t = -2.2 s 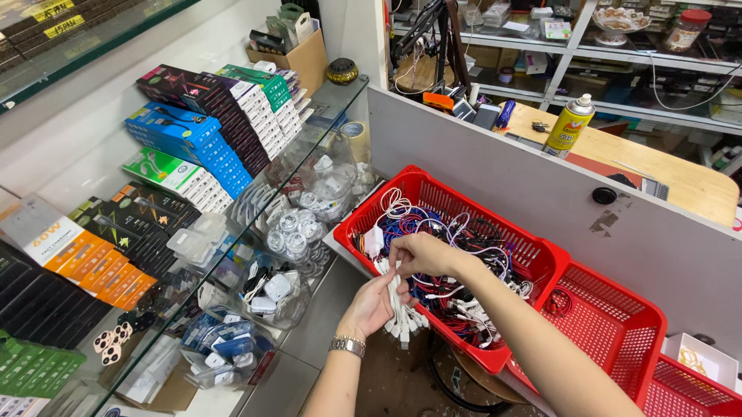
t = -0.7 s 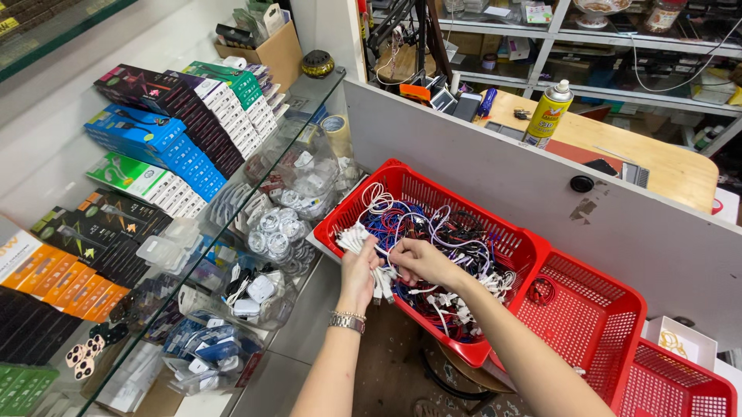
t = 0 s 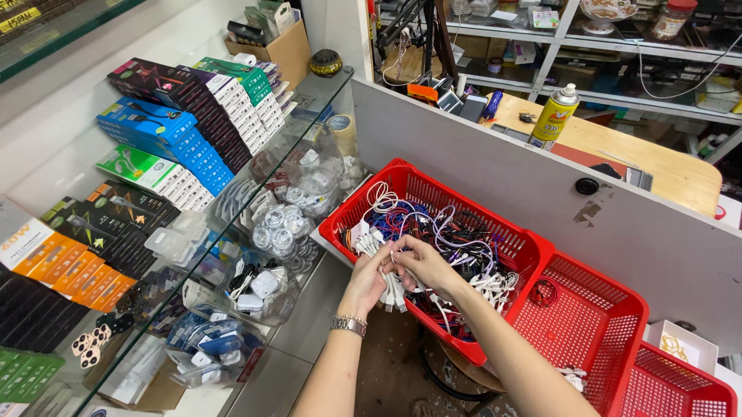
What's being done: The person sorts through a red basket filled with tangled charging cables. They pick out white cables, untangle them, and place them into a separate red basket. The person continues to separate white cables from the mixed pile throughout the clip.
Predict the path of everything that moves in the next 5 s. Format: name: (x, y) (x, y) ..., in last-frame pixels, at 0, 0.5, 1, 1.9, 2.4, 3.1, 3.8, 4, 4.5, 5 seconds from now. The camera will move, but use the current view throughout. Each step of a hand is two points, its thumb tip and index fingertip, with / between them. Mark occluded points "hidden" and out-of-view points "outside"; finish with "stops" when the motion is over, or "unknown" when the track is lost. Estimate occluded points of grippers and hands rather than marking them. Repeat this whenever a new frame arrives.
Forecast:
bundle of white cables: (384, 271) (370, 276) (408, 296) (379, 292) (395, 290) (378, 280) (391, 278) (398, 278) (398, 285) (416, 288)
left hand: (386, 244)/(390, 250) (362, 247)/(370, 250) (407, 255)/(416, 265) (380, 260)/(390, 267) (382, 261)/(395, 262) (366, 248)/(373, 255) (387, 245)/(394, 254) (393, 243)/(402, 250) (392, 254)/(401, 258) (426, 261)/(432, 269)
right hand: (395, 254)/(393, 257) (425, 243)/(418, 243) (410, 266)/(409, 255) (437, 253)/(440, 258) (426, 229)/(422, 231) (439, 273)/(441, 282) (477, 254)/(476, 255) (451, 259)/(451, 261) (398, 250)/(397, 241) (428, 239)/(419, 232)

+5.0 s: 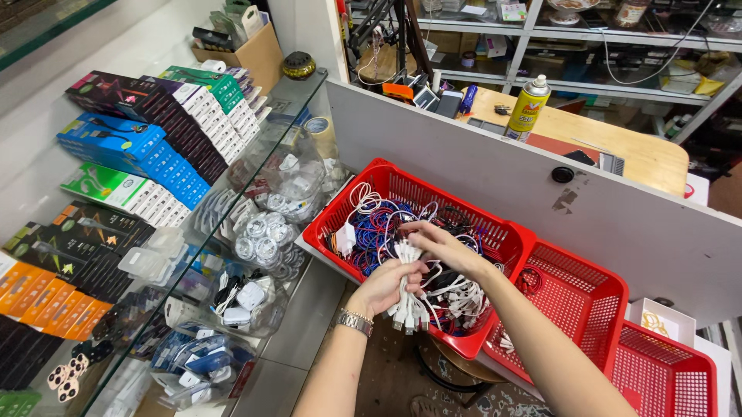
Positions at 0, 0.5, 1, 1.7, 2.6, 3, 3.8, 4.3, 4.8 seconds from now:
bundle of white cables: (408, 290) (398, 289) (399, 289) (390, 276) (392, 282) (392, 291) (357, 291) (376, 287) (353, 283)
short white cable: hidden (432, 282) (411, 253) hidden hidden hidden hidden hidden hidden
left hand: (416, 261)/(423, 269) (400, 259)/(407, 263) (384, 244)/(397, 258) (377, 248)/(383, 252) (386, 251)/(393, 256) (386, 254)/(399, 262) (341, 260)/(351, 269) (372, 255)/(384, 259) (331, 257)/(341, 262)
right hand: (417, 239)/(408, 233) (453, 271)/(464, 271) (406, 251)/(411, 250) (439, 259)/(437, 258) (422, 244)/(422, 250) (388, 266)/(393, 270) (428, 274)/(424, 269) (375, 262)/(375, 263) (408, 276)/(405, 280)

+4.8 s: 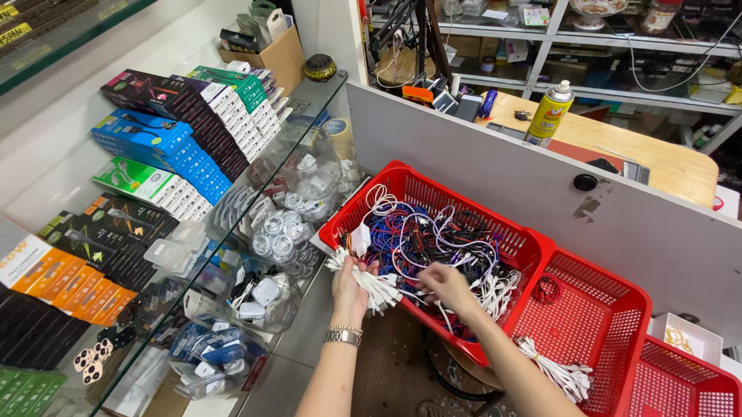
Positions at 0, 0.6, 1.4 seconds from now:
bundle of white cables: (368, 281) (375, 288) (425, 286)
left hand: (346, 254)/(356, 260) (363, 256)/(370, 263) (426, 260)/(432, 266)
right hand: (423, 276)/(420, 281) (457, 275)/(452, 269) (435, 302)/(430, 308)

